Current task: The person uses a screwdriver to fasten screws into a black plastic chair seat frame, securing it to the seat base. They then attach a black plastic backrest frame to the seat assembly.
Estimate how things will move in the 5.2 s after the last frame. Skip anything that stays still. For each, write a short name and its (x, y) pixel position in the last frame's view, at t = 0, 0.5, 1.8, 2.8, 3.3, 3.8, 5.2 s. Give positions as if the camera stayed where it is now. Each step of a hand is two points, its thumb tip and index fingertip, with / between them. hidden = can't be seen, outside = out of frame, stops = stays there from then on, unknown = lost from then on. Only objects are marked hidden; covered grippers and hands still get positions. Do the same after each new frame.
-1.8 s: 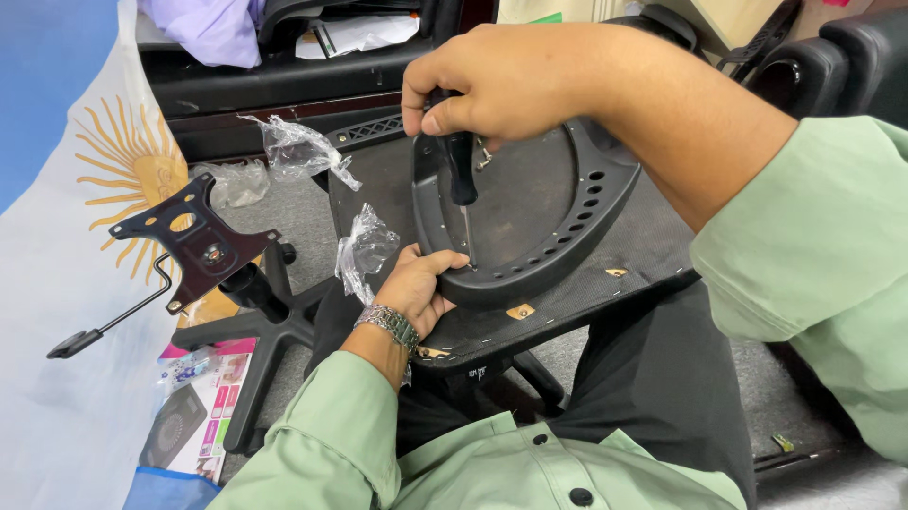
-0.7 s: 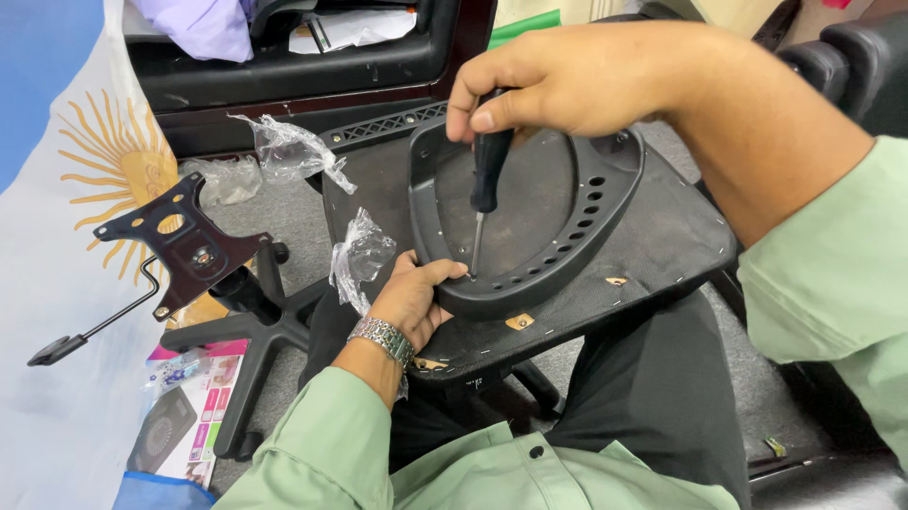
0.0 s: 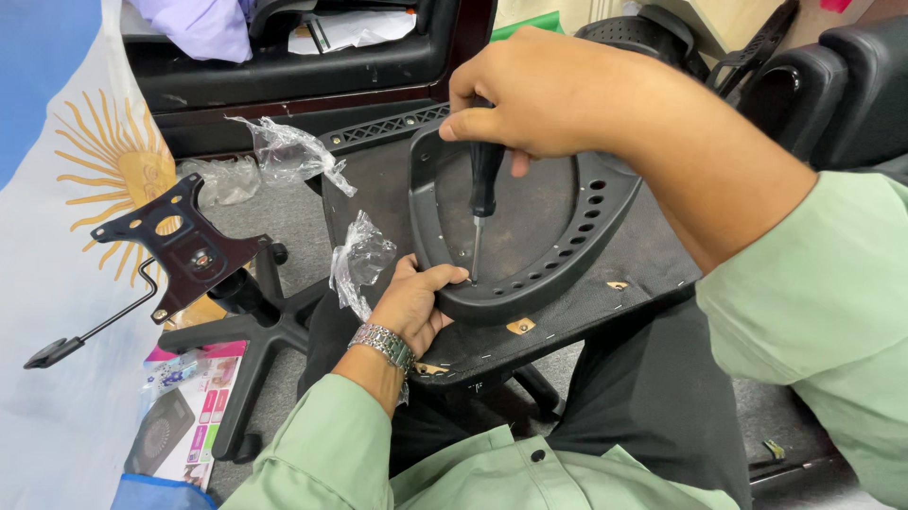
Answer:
black-handled screwdriver: (482, 191) (481, 195) (473, 193) (540, 143) (511, 211) stops
black plastic loop armrest frame: (522, 213) (522, 217) (520, 213) (522, 199) (521, 199) (554, 214) (553, 347)
left hand: (462, 271)/(439, 256) (461, 275)/(440, 259) (457, 267)/(437, 254) (448, 251)/(444, 251) (449, 251)/(439, 248) (445, 275)/(438, 243) (393, 419)/(365, 395)
right hand: (459, 137)/(474, 126) (464, 141)/(451, 123) (448, 134)/(473, 120) (559, 85)/(563, 94) (537, 184)/(540, 167) unknown

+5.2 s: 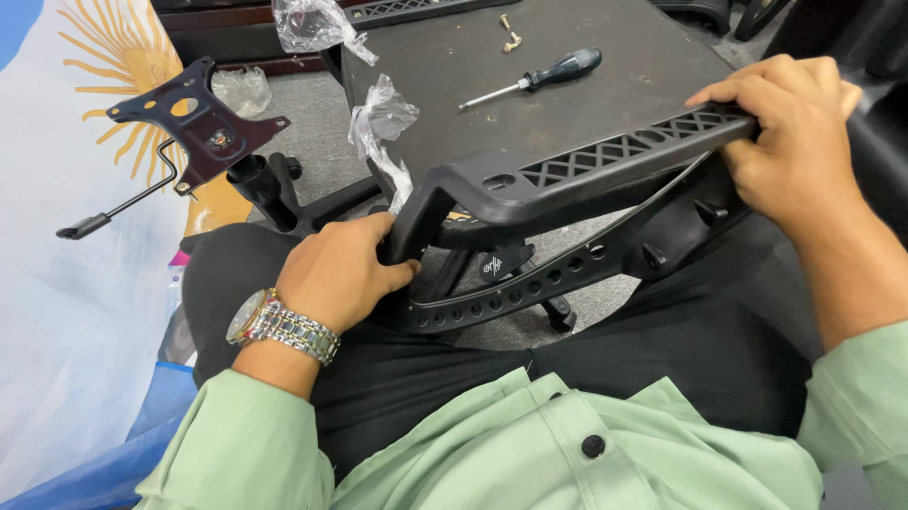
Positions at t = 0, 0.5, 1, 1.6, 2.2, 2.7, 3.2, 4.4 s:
black plastic loop armrest frame: (575, 213) (557, 212) (510, 228) (503, 226) (593, 198) (634, 212) (677, 114) (734, 119)
black upturned chair seat: (546, 102) (546, 102) (546, 102) (546, 102) (546, 102) (542, 67) (557, 79) (532, 67)
left hand: (412, 269)/(387, 250) (401, 271)/(378, 251) (367, 246)/(346, 227) (355, 231)/(347, 206) (350, 91)/(363, 66) (465, 189)/(471, 146) (463, 213)/(470, 171) (456, 190)/(487, 161)
right hand: (726, 142)/(707, 121) (693, 145)/(665, 122) (630, 182)/(607, 152) (611, 189)/(597, 153) (692, 146)/(636, 103) (747, 121)/(700, 86) (736, 103)/(729, 80) (665, 107)/(652, 104)

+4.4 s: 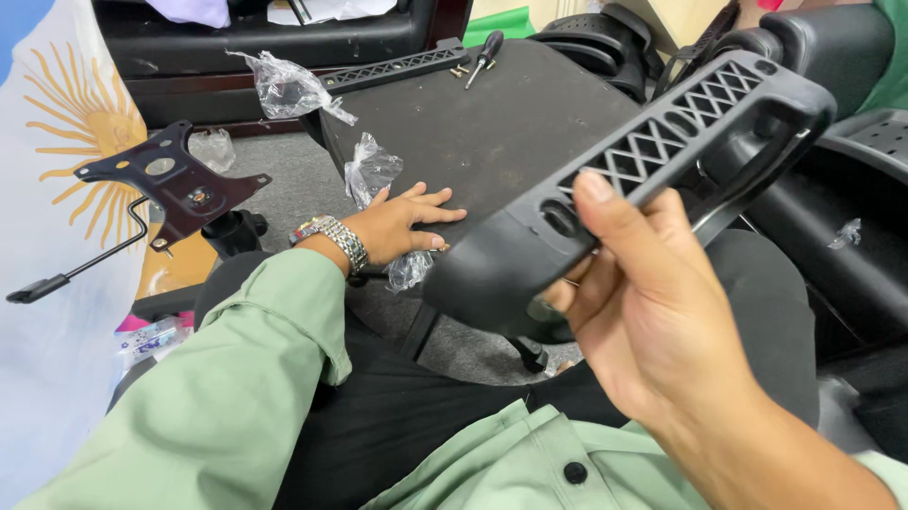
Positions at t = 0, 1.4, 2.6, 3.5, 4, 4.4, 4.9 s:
black plastic loop armrest frame: (653, 184) (535, 246) (544, 240) (523, 243) (504, 257) (501, 230) (530, 231)
black upturned chair seat: (497, 142) (512, 130) (515, 140) stops
left hand: (438, 246)/(463, 219) (464, 284)/(474, 216) (471, 273)/(471, 220) (414, 280)/(438, 214) (419, 306)/(448, 222) (419, 295)/(443, 219) (428, 266)/(440, 199)
right hand: (604, 178)/(595, 175) (590, 201)/(579, 171) (615, 214)/(629, 167) (588, 213)/(574, 162) (548, 256)/(537, 202) (549, 233)/(544, 182) (589, 217)/(572, 169)

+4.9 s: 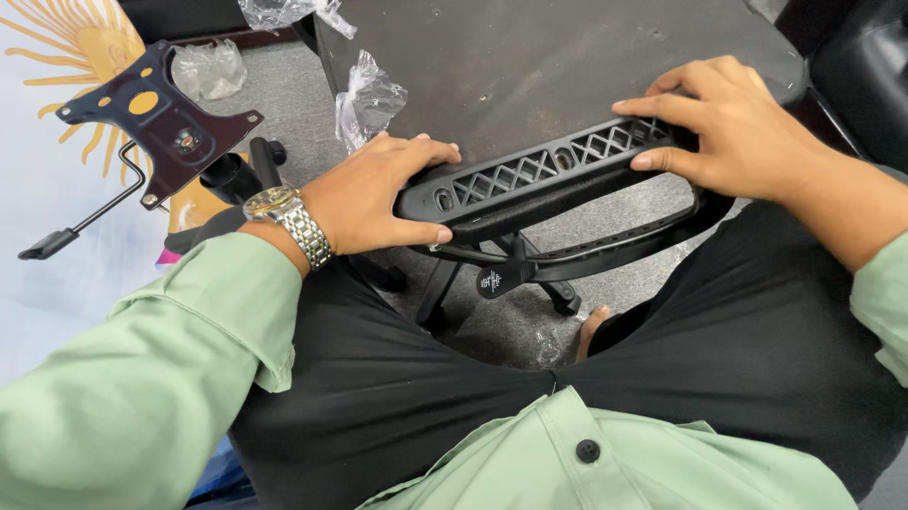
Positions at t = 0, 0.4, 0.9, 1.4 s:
black upturned chair seat: (546, 71) (541, 58) (558, 48) (567, 47)
left hand: (442, 237)/(455, 155) (469, 221)/(470, 143) (489, 202)/(462, 133) (463, 201)/(458, 131)
right hand: (641, 170)/(623, 109) (729, 30)/outside (679, 166)/(660, 80) (663, 223)/(650, 122)

